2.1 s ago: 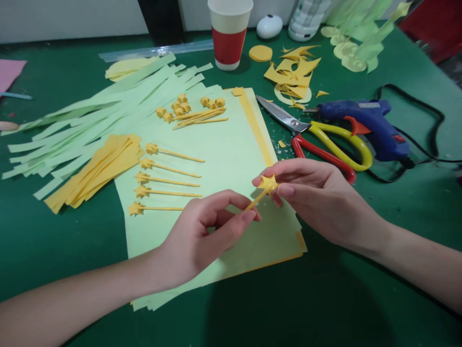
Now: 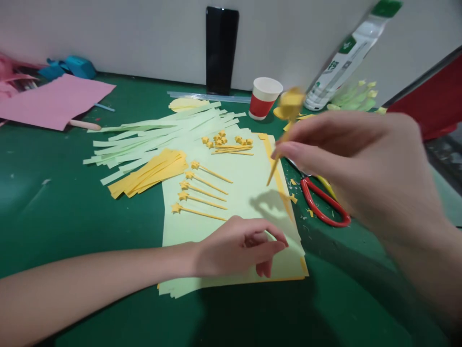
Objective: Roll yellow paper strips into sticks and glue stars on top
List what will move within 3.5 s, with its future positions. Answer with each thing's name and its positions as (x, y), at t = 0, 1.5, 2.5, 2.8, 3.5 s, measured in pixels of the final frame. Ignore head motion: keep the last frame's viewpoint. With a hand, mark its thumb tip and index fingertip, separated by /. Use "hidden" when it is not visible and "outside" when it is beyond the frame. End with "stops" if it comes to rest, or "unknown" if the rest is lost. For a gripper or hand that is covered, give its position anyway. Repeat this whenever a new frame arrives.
yellow paper star wand: (282, 143) (214, 162) stops
left hand: (279, 246)/(285, 251) (271, 249)/(284, 263) (267, 250)/(282, 263) (273, 249)/(282, 264) (280, 232)/(281, 249)
right hand: (273, 152)/(274, 158) (231, 144)/(227, 148) (231, 143)/(231, 143) (224, 140)/(227, 135) (288, 200)/(285, 199)

